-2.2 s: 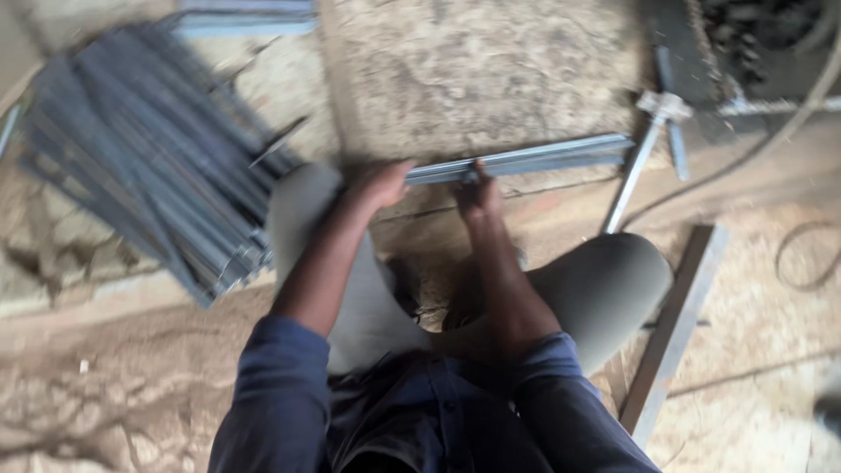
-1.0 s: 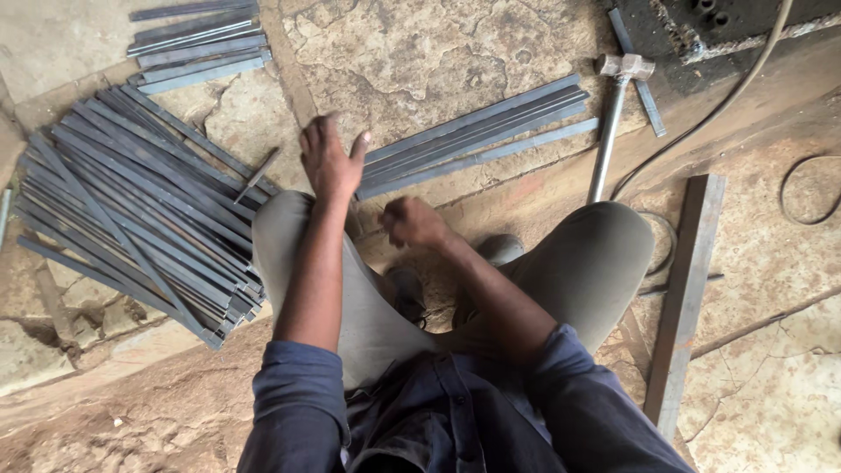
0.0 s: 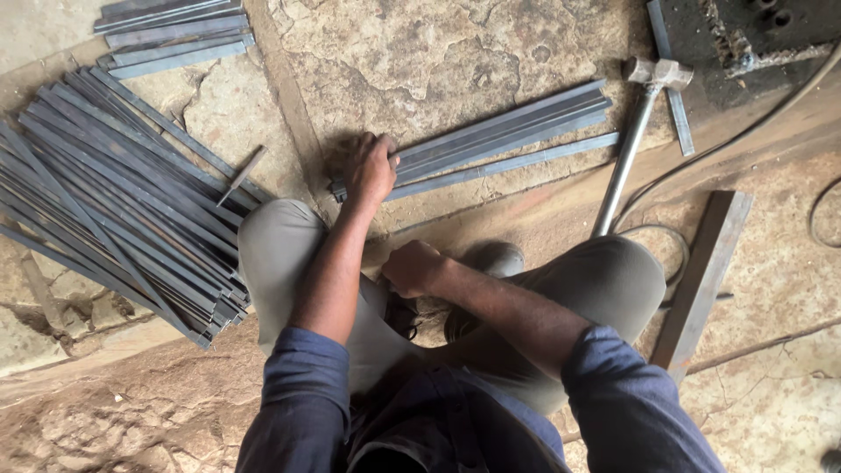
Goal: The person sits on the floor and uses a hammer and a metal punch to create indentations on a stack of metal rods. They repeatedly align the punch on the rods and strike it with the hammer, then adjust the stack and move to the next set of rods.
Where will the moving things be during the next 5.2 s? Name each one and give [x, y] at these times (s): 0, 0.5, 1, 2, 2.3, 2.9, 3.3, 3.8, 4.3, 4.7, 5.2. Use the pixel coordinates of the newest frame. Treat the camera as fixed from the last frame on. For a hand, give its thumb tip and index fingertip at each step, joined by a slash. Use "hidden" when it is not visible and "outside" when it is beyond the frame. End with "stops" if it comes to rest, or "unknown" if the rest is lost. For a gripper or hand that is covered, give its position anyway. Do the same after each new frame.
bunch of long flat metal strips: [473, 145] [469, 147] [470, 149] [481, 138] [483, 139] [485, 135] [487, 134] [486, 135] stops
left hand: [398, 161]/[389, 154] [392, 153]/[387, 141] [396, 149]/[384, 135] [411, 167]/[400, 152] [402, 151]/[398, 137] [399, 145]/[400, 125] [413, 150]/[405, 122] [392, 145]/[396, 129] [425, 147]/[411, 124] [426, 168]/[418, 161] [419, 166]/[415, 139]
right hand: [396, 291]/[404, 279] [396, 292]/[407, 280] [441, 194]/[444, 196] [617, 78]/[607, 71] [608, 90]/[601, 85] [600, 90]/[590, 84] [603, 90]/[596, 89] [597, 88]/[591, 87] [608, 90]/[606, 87] stops

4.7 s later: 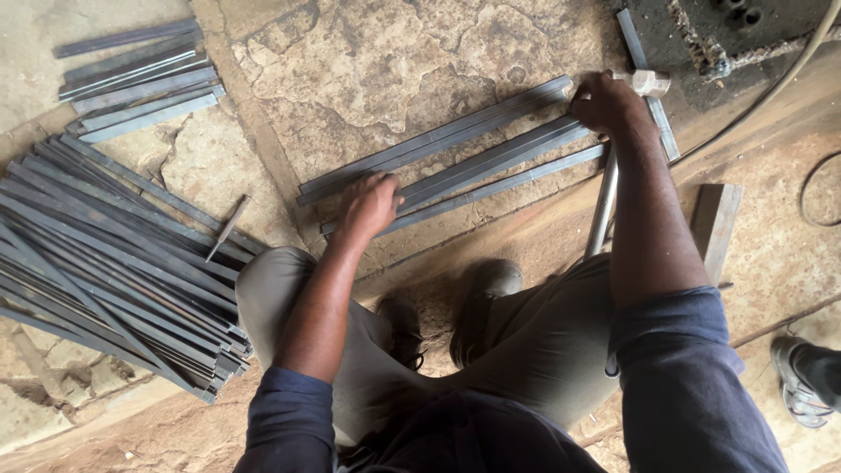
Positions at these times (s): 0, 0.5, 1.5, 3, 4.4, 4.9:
bunch of long flat metal strips: [451, 164] [450, 160] [444, 159] [440, 151] stops
left hand: [399, 200]/[390, 194] [392, 198]/[384, 172] [402, 205]/[400, 192] [405, 196]/[396, 178] [403, 202]/[383, 149] [404, 200]/[386, 164]
right hand: [577, 110]/[575, 101] [574, 109]/[569, 98] [591, 103]/[573, 96] [572, 98]/[568, 109] [607, 60]/[599, 59] [601, 41]/[592, 44]

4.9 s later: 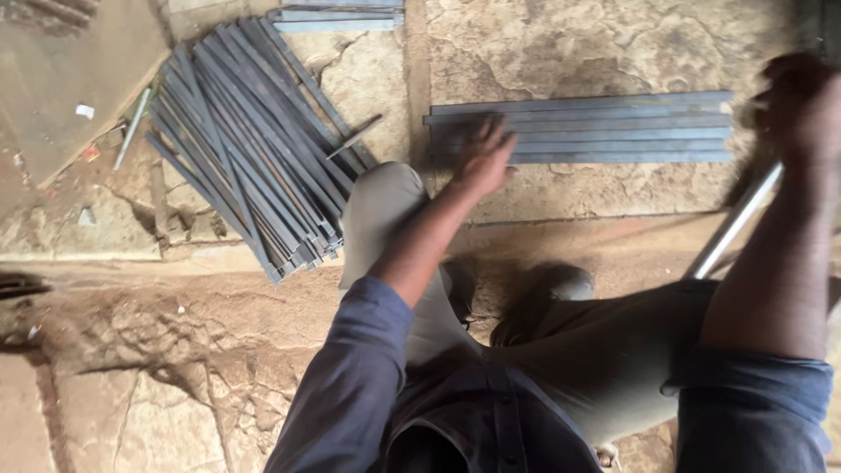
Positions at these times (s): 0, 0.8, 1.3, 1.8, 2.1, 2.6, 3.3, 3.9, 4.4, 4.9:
bunch of long flat metal strips: [581, 129] [607, 108] [607, 108] [607, 108] [607, 108] [607, 108] [607, 108] [607, 108] [607, 108] [587, 137]
short flat metal strip: [839, 102] [837, 142] [828, 193] [779, 211] [739, 185] [762, 208] [718, 172] [720, 159] [742, 137] [759, 140]
left hand: [513, 172]/[512, 132] [504, 155]/[501, 118] [500, 150]/[495, 110] [505, 151]/[500, 115] [506, 145]/[498, 109] [545, 293]/[557, 268] outside outside [460, 109]/[432, 106] [467, 109]/[428, 100]
right hand: [783, 80]/[769, 82] [787, 195]/[814, 196] [780, 236]/[774, 236] [677, 268]/[682, 253] [649, 236]/[649, 231] [700, 258]/[704, 249] [713, 228]/[712, 220] [713, 196]/[718, 184] [726, 179]/[729, 172] [738, 186]/[739, 169]

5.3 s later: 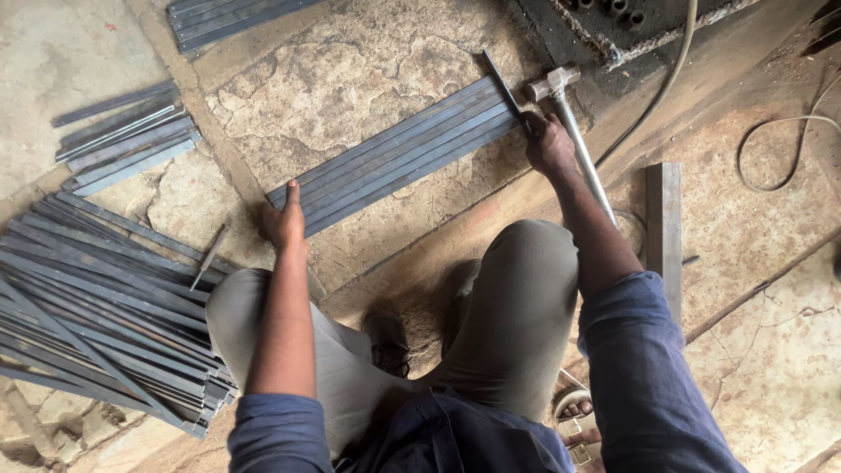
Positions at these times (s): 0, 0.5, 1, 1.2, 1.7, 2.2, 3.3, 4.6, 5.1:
short flat metal strip: [507, 93] [509, 91] [495, 88] [487, 86] [491, 80] [463, 73] [391, 30] stops
metal-handled hammer: [576, 138] [576, 138] [576, 138] [576, 138] [576, 138] [576, 138] [576, 138] [475, 99] [373, 226]
metal punch: [209, 258] [209, 258] [209, 258] [209, 258] [209, 258] [209, 258] [209, 258] [169, 206] [251, 207]
left hand: [294, 184]/[265, 202] [288, 187]/[269, 206] [291, 197]/[280, 207] [290, 202]/[284, 209] [303, 211]/[282, 206] [383, 215]/[347, 164] [386, 194]/[355, 155] [202, 199]/[193, 199] [272, 195]/[256, 198]
right hand: [526, 126]/[520, 115] [527, 124]/[522, 112] [518, 118]/[516, 108] [511, 115]/[514, 104] [522, 110]/[519, 98] [516, 98]/[505, 83] [554, 81]/[548, 52] [469, 83]/[478, 75] [348, 241]/[354, 242]

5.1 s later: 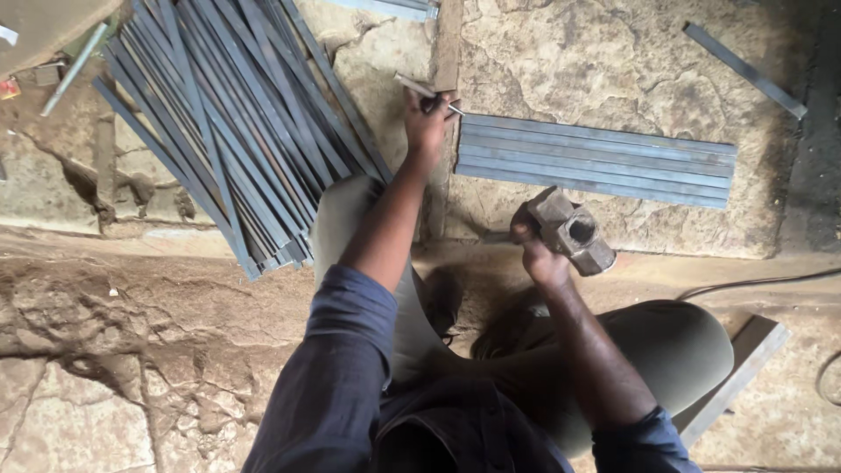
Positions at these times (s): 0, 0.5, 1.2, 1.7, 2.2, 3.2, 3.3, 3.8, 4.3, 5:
metal-handled hammer: [559, 233] [531, 265] [518, 272] [537, 246] [793, 200] [494, 272] [493, 274] [494, 274] [522, 246] [539, 177]
metal punch: [427, 93] [434, 94] [440, 97] [462, 96] [479, 108] [440, 95] [438, 96] [439, 96] [457, 97] [450, 113]
left hand: [446, 95]/[430, 85] [450, 98]/[440, 89] [455, 97]/[445, 91] [474, 103]/[468, 92] [482, 114]/[485, 92] [454, 101]/[448, 91] [454, 100]/[447, 90] [453, 101]/[449, 92] [465, 110]/[464, 98] [459, 113]/[460, 105]
right hand: [517, 221]/[517, 223] [495, 249]/[500, 232] [471, 269]/[493, 240] [506, 247]/[512, 236] [726, 231]/[677, 199] [475, 261]/[482, 269] [474, 261]/[482, 269] [472, 262]/[478, 268] [504, 255]/[511, 251] [509, 183]/[517, 198]

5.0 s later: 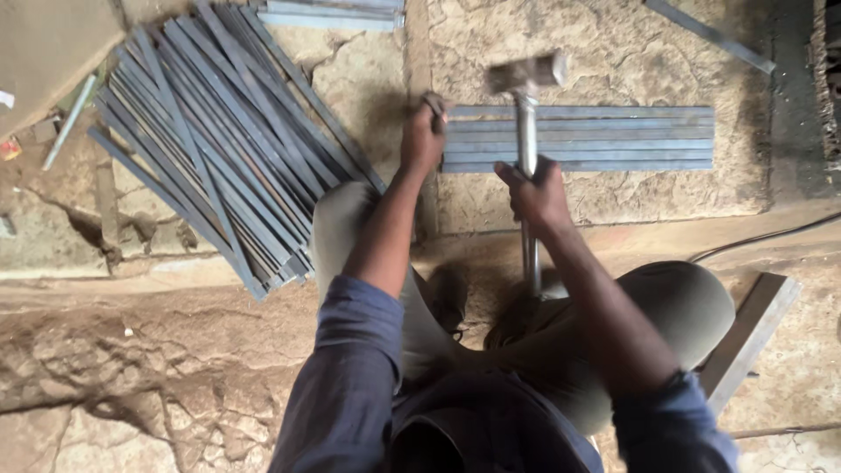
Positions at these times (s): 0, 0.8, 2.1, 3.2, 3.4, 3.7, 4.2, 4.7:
metal-handled hammer: [528, 158] [483, 251] [604, 192] [480, 244] [477, 243] [477, 244] stops
metal punch: [435, 109] [404, 115] [451, 119] [396, 124] [397, 123] [395, 123] [397, 128] [402, 127]
left hand: [443, 111]/[444, 103] [419, 116]/[412, 109] [451, 124]/[457, 117] [415, 124]/[404, 118] [416, 124]/[405, 117] [416, 124]/[405, 117] [417, 129]/[406, 121] [421, 129]/[410, 121]
right hand: [501, 166]/[510, 181] [462, 244]/[465, 254] [588, 205]/[587, 198] [468, 226]/[472, 241] [464, 229]/[467, 246] [463, 230]/[467, 246] stops

